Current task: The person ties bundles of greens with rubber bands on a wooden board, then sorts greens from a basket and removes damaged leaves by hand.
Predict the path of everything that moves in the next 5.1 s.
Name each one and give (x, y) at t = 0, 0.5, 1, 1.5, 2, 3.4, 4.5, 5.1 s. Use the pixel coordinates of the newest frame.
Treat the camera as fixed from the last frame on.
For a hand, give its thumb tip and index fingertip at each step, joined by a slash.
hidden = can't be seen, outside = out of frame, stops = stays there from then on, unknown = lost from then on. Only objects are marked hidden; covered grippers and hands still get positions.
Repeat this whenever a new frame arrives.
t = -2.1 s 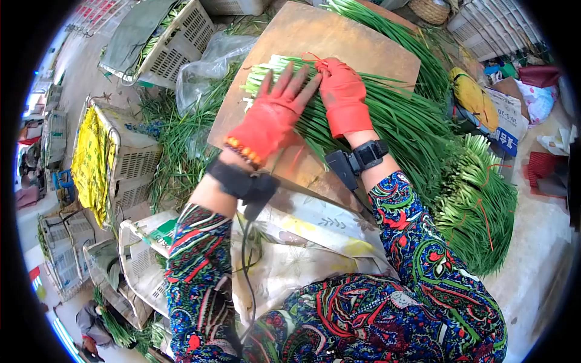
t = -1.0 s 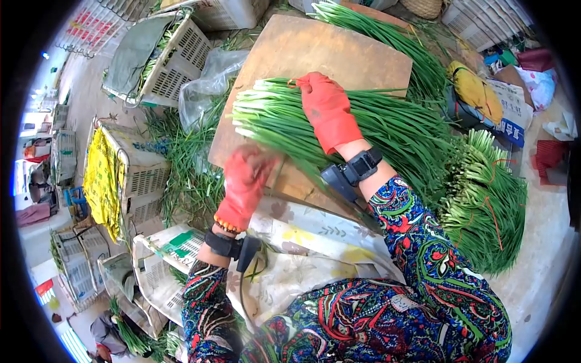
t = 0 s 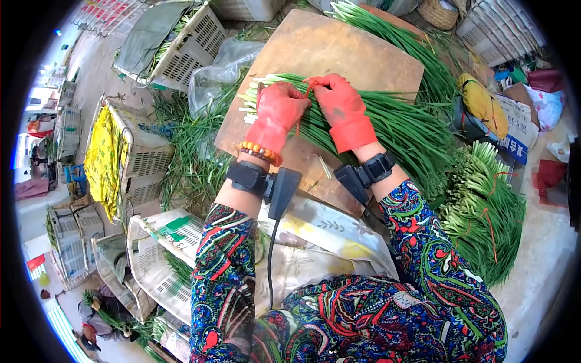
large bundle of green chives: (365, 116) (361, 119) (360, 119) (333, 121) (342, 120) (273, 18) (311, 78) (315, 73)
red tie band: (309, 89) (306, 94) (306, 99) (307, 104) (307, 112) (292, 102) (306, 107) (305, 95)
left hand: (305, 104)/(297, 102) (302, 104)/(294, 101) (306, 107)/(302, 86) (302, 120)/(307, 116) (292, 135)/(300, 122) (237, 66)/(254, 62) (198, 151)/(208, 140) (290, 142)/(265, 96)
right hand: (317, 86)/(315, 83) (310, 95)/(306, 90) (304, 96)/(299, 94) (296, 98)/(292, 98) (294, 118)/(278, 125) (291, 104)/(293, 106) (289, 83)/(280, 99) (303, 46)/(294, 48)

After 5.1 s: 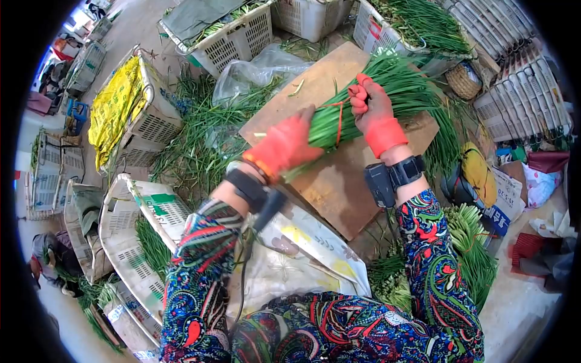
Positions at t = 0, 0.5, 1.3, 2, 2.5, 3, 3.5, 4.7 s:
large bundle of green chives: (363, 104) (360, 110) (398, 124) (423, 169) (517, 218) (486, 303) (486, 269) (486, 269)
red tie band: (340, 120) (324, 128) (335, 146) (352, 178) (482, 201) (499, 284) (475, 249) hidden
red tie band: (462, 285) (462, 285) (462, 285) (462, 285) (462, 285) (462, 285) (465, 270) (450, 177)
left hand: (321, 154)/(311, 107) (326, 137)/(310, 113) (333, 148)/(333, 103) (343, 213)/(367, 164) (352, 152)/(366, 118) (278, 126)/(278, 100) (277, 144)/(280, 118) (254, 256)/(268, 212)
right hand: (360, 78)/(351, 78) (335, 132)/(335, 156) (348, 186)/(340, 183) (398, 182)/(380, 173) (508, 231)/(509, 208) (480, 286)/(485, 286) (480, 272)/(475, 267) (479, 205)/(478, 201)

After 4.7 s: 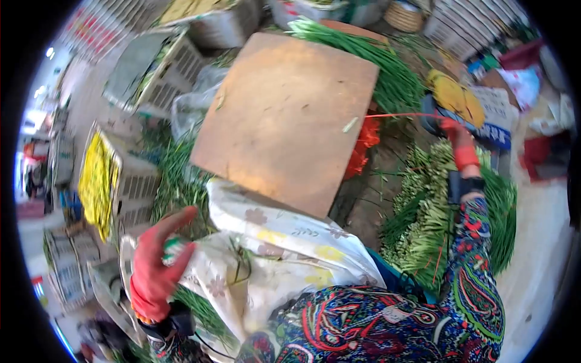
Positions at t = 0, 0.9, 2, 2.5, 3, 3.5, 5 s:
red tie band: (404, 114) (270, 133) hidden hidden hidden hidden hidden
handful of untrimmed green chives: hidden hidden (218, 312) (218, 312) (212, 301) (200, 298) (133, 309)
left hand: (192, 250)/(188, 214) (131, 317)/(122, 303) (222, 352)/(223, 348) (230, 322)/(231, 326) (232, 308)/(235, 307) (227, 312)/(227, 309) (240, 313)/(236, 305)
right hand: (447, 128)/(444, 125) (290, 79)/(283, 78) (183, 298)/(181, 298) (179, 298)/(179, 297) (180, 297)/(180, 295) (182, 294)/(182, 291) (127, 308)/(134, 310)

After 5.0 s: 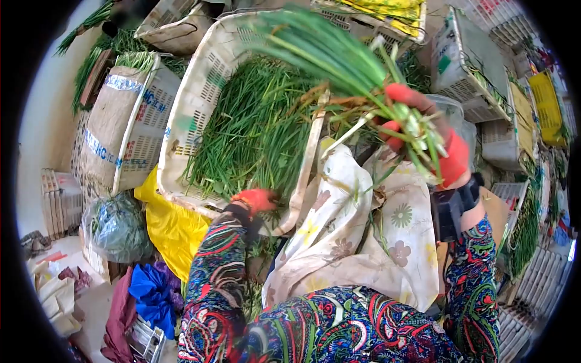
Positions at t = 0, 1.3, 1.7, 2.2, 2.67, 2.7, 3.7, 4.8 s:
handful of untrimmed green chives: (350, 71) (386, 201) (385, 173) (365, 146) (345, 119) (335, 122) (322, 86) (410, 106)
left hand: (275, 208)/(276, 195) (362, 227)/(369, 210) (407, 145)/(402, 159) (381, 130)/(379, 136) (311, 143)/(310, 136) (296, 149)/(297, 141) (310, 139)/(312, 138) (384, 183)/(381, 143)
right hand: (413, 96)/(385, 94) (455, 214)/(436, 223) (408, 135)/(394, 137) (363, 128)/(364, 121) (382, 113)/(379, 92) (382, 112)/(377, 90) (381, 124)/(378, 118) (457, 132)/(410, 147)

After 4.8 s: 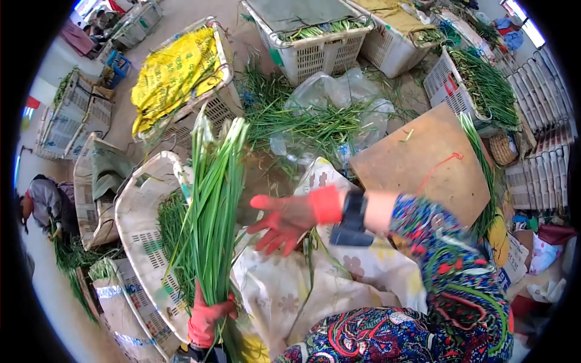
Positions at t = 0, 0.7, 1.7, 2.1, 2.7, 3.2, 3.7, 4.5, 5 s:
handful of untrimmed green chives: (215, 213) (245, 300) (243, 288) (244, 284) (247, 285) (247, 291) (245, 293) (246, 289) (250, 291)
single damaged chive stalk: hidden hidden hidden hidden (244, 173) (239, 195) hidden hidden hidden
left hand: (232, 307)/(215, 276) (242, 354)/(221, 334) (257, 345)/(238, 329) (256, 342)/(233, 327) (254, 343)/(231, 328) (255, 345)/(228, 330) (254, 344)/(229, 331) (253, 340)/(231, 327) (266, 346)/(248, 326)
right hand: (254, 200)/(250, 239) (260, 212)/(252, 220) (252, 191)/(247, 197) (257, 240)/(257, 201) (277, 138)/(274, 131) (255, 134)/(244, 135) (254, 268)/(257, 255) (258, 265)/(258, 249) (258, 139)/(247, 148)

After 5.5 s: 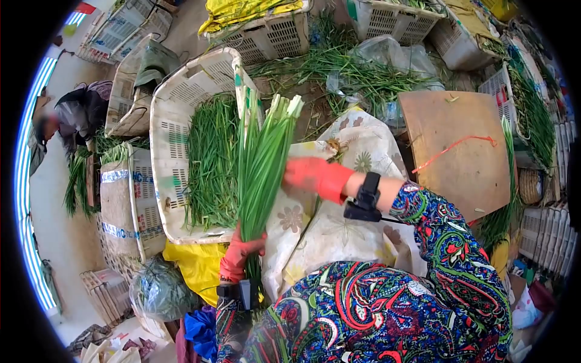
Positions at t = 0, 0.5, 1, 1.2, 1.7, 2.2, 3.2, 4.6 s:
left hand: (264, 245)/(258, 226) (265, 243)/(257, 224) (264, 244)/(260, 227) (265, 243)/(261, 226) (262, 239)/(254, 218) (261, 240)/(251, 218) (243, 232)/(235, 204) (252, 240)/(245, 218)
right hand: (287, 180)/(284, 175) (353, 176)/(327, 184) (287, 113)/(286, 120) (283, 115)/(282, 124) (366, 51)/(355, 56) (264, 115)/(268, 125) (326, 121)/(316, 123) (292, 117)/(293, 114)

